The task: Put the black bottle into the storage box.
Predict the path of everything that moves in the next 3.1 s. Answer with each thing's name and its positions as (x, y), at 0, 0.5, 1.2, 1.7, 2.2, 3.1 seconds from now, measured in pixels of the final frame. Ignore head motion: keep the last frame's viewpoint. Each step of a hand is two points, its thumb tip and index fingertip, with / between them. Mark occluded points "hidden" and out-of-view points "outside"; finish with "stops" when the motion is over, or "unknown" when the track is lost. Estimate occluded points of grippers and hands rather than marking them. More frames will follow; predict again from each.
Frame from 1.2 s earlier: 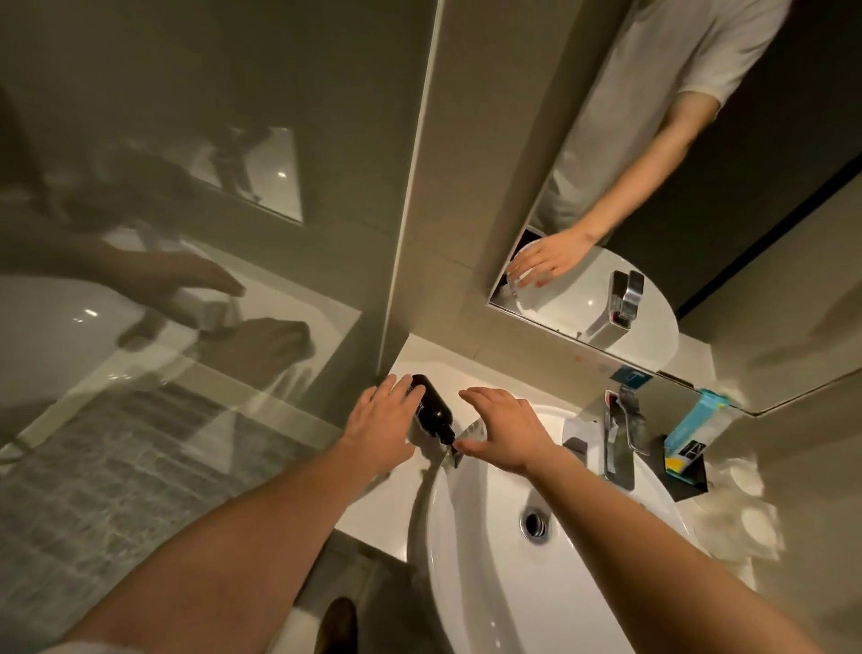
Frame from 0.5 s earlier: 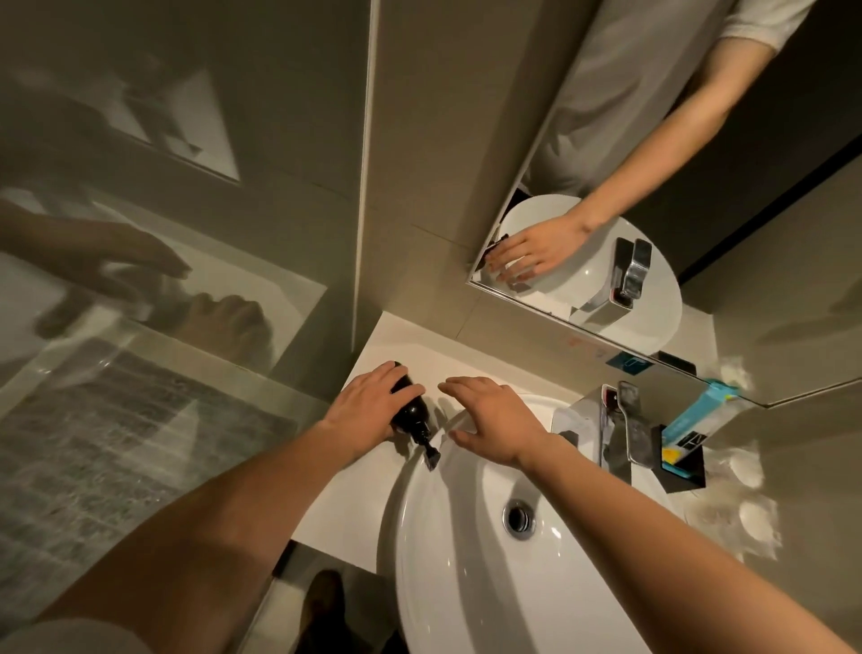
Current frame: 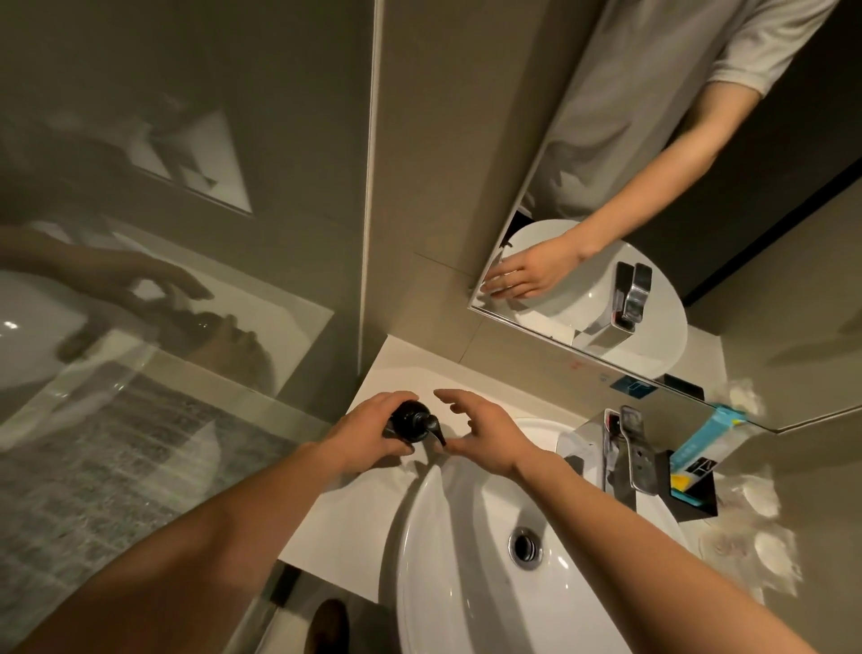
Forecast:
black pump bottle: (409, 422) (425, 403) (471, 375) (483, 374) (490, 376) (490, 376)
left hand: (410, 453)/(419, 402) (431, 434)/(435, 389) (468, 405)/(475, 367) (477, 402)/(494, 369) (476, 399)/(500, 374) (485, 406)/(493, 372)
right hand: (441, 446)/(437, 392) (443, 419)/(443, 391) (483, 392)/(487, 369) (488, 389)/(500, 374) (491, 389)/(507, 382) (494, 382)/(506, 371)

